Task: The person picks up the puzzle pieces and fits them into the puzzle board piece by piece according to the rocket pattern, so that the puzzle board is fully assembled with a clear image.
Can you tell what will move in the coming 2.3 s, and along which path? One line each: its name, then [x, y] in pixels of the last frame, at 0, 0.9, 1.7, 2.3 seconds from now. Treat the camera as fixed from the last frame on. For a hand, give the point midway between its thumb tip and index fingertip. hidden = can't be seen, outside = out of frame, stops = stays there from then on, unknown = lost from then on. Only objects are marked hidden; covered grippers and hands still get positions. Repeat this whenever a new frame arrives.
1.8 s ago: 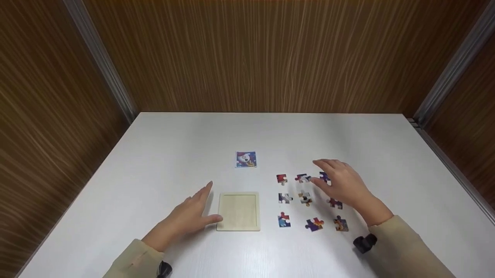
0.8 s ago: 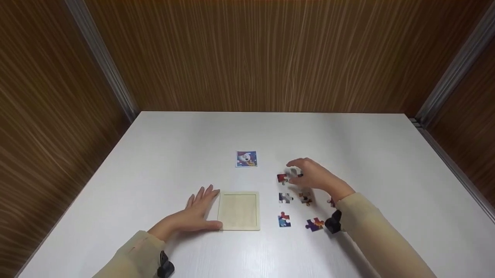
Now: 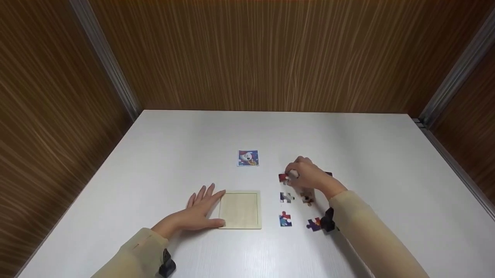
red corner puzzle piece: [284, 178] [284, 177] [273, 180] [252, 190]
right hand: [290, 177] [291, 176] [280, 179] [261, 190]

